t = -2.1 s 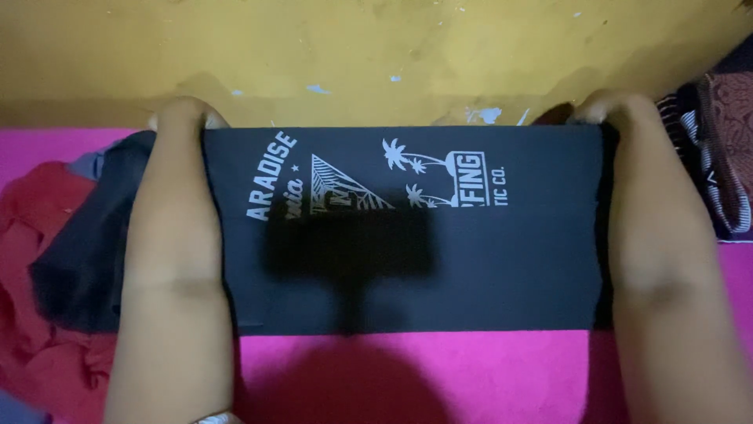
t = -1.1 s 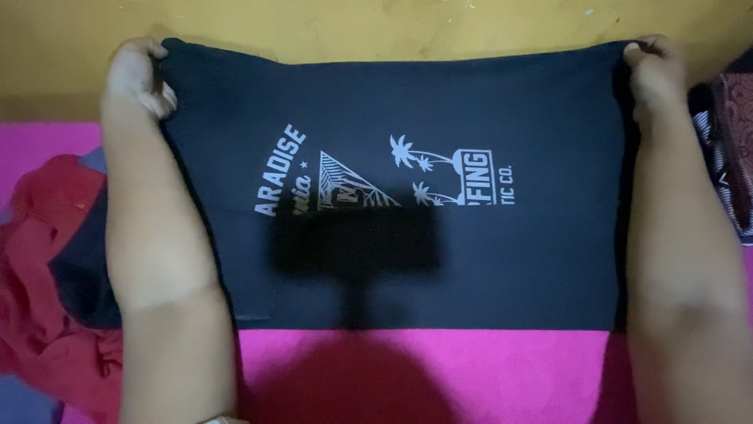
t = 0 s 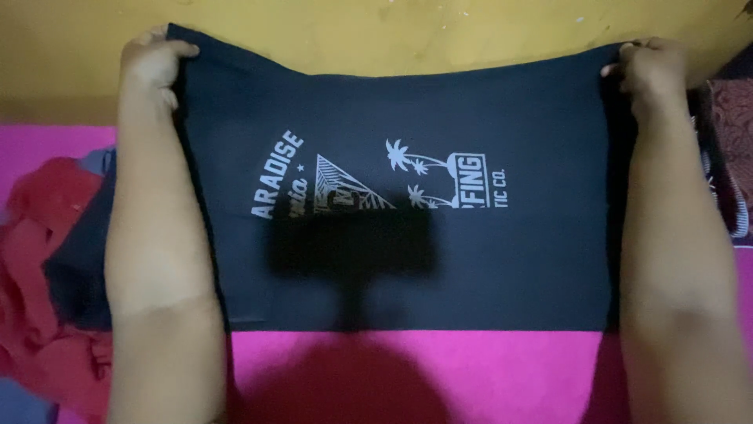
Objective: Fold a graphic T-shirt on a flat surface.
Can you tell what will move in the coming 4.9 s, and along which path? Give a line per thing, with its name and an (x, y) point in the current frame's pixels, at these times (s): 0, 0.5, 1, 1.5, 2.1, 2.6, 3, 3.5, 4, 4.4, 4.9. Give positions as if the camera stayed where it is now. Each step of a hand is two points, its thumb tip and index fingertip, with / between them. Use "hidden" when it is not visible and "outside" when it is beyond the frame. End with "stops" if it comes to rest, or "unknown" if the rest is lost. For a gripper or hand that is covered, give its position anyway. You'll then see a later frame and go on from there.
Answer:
black graphic T-shirt: (376, 210) (394, 198) (393, 219) (388, 216) (397, 232) (394, 227) (400, 228) (376, 223) (382, 222) (386, 237) (380, 236)
left hand: (195, 49)/(183, 31) (166, 49)/(154, 34) (128, 181)/(136, 146) (184, 175)/(152, 148) (164, 245)/(204, 198) (161, 316)/(199, 295) (209, 141)/(179, 141) (159, 139)/(149, 137) (140, 150)/(111, 143) (290, 218)/(277, 191) (293, 246)/(313, 229)
right hand: (627, 42)/(623, 44) (660, 41)/(628, 60) (665, 179)/(660, 178) (578, 202)/(601, 180) (299, 218)/(311, 189) (281, 233)/(266, 208) (338, 328)/(289, 312) (595, 148)/(641, 150) (633, 132)/(654, 132) (606, 190)/(627, 163) (619, 257)/(611, 235)

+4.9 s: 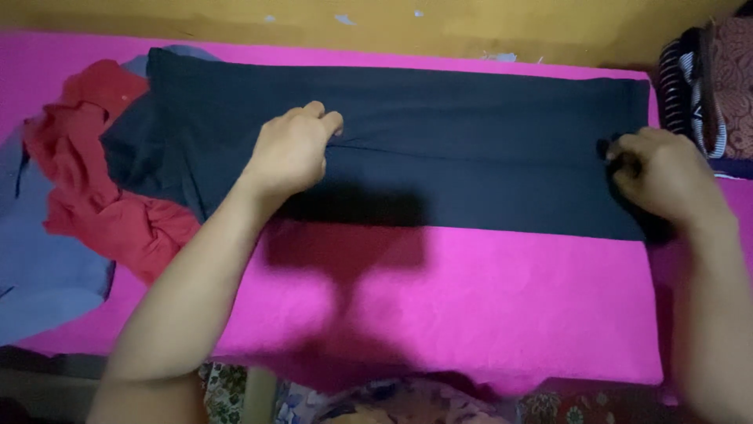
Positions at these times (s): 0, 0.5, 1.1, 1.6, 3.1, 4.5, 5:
left hand: (314, 147)/(333, 133) (310, 162)/(331, 147) (385, 91)/(367, 52) (311, 74)/(293, 41) (259, 70)/(251, 61) (375, 102)/(357, 60) (375, 103)/(357, 61)
right hand: (619, 177)/(613, 156) (646, 178)/(634, 162) (413, 93)/(428, 50) (504, 83)/(539, 48) (592, 70)/(622, 43) (581, 99)/(627, 69) (455, 91)/(491, 53)

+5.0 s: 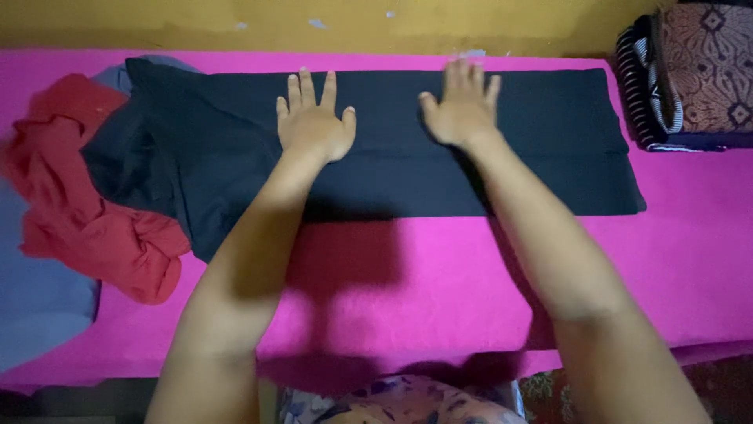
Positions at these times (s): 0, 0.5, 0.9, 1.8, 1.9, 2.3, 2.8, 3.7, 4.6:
left hand: (348, 111)/(327, 70) (347, 110)/(323, 69) (344, 112)/(321, 70) (433, 103)/(416, 61) (398, 98)/(378, 58) (259, 98)/(227, 64) (226, 91)/(193, 61) (225, 91)/(194, 63) (218, 93)/(189, 64)
right hand: (426, 96)/(459, 57) (437, 96)/(469, 53) (536, 88)/(578, 58) (532, 89)/(573, 58) (532, 90)/(574, 57) (536, 92)/(579, 58) (533, 90)/(574, 60) (308, 101)/(340, 55) (513, 98)/(554, 63)

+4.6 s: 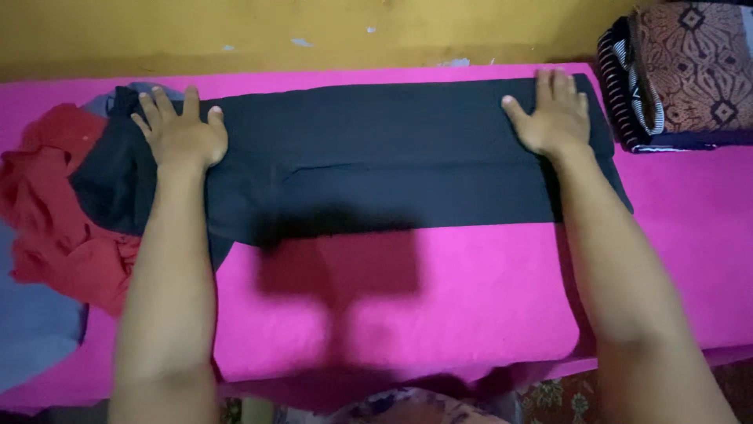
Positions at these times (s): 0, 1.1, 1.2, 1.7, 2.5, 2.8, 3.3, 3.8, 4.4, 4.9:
black graphic T-shirt: (359, 158) (374, 159) (373, 157) (377, 159) (364, 168) (369, 164) stops
left hand: (216, 112)/(188, 86) (337, 114)/(307, 73) (305, 117)/(275, 78) (220, 121)/(175, 88) (231, 102)/(232, 82) (125, 63)/(217, 71) (243, 152)/(215, 110) (112, 188)/(123, 162) (217, 188)/(177, 165) (129, 184)/(137, 156)
right hand: (503, 102)/(541, 65) (520, 102)/(562, 67) (523, 102)/(564, 67) (528, 103)/(569, 67) (276, 240)/(256, 233) (224, 121)/(259, 145) (221, 125)/(254, 140) (262, 78)/(253, 88) (262, 80)/(255, 96) (252, 110)/(242, 109)

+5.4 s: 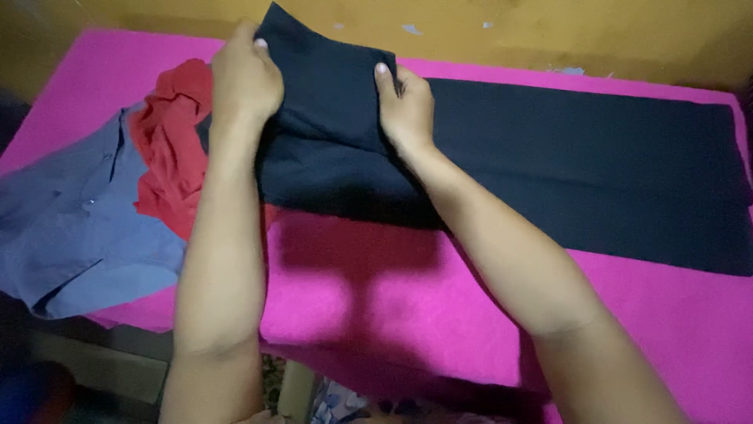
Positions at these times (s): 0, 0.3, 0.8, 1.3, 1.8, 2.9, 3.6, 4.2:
black graphic T-shirt: (464, 157) (465, 158) (459, 157) (461, 157) (461, 157) (451, 149) stops
left hand: (261, 42)/(260, 35) (268, 61)/(262, 54) (291, 83)/(255, 55) (254, 149)/(263, 124) (282, 136)/(275, 123) (399, 96)/(384, 60) (425, 106)/(423, 70) (453, 118)/(444, 75)
right hand: (379, 65)/(379, 88) (375, 88)/(388, 106) (365, 102)/(390, 79) (367, 144)/(346, 97) (393, 119)/(385, 74) (579, 104)/(625, 64) (685, 88)/(692, 75) (530, 111)/(576, 72)

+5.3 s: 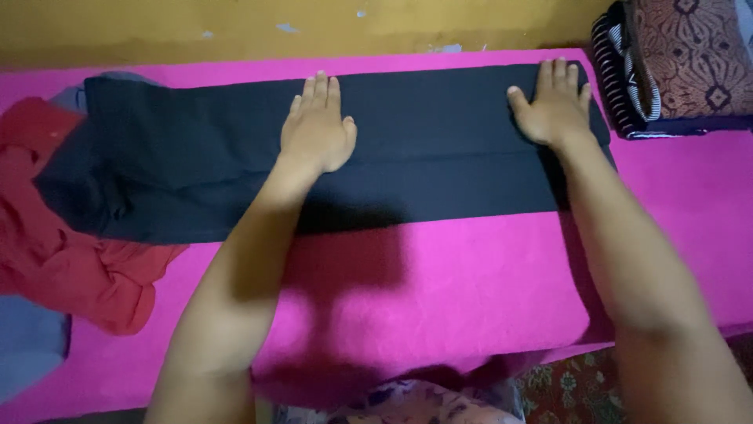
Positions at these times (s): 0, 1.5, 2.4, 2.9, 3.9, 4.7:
left hand: (348, 118)/(328, 75) (347, 121)/(328, 77) (206, 115)/(159, 85) (385, 125)/(357, 80) (379, 129)/(353, 86) (378, 129)/(353, 87)
right hand: (511, 91)/(550, 56) (507, 101)/(547, 65) (512, 101)/(562, 67) (407, 137)/(430, 89) (441, 124)/(459, 78) (513, 83)/(543, 47)

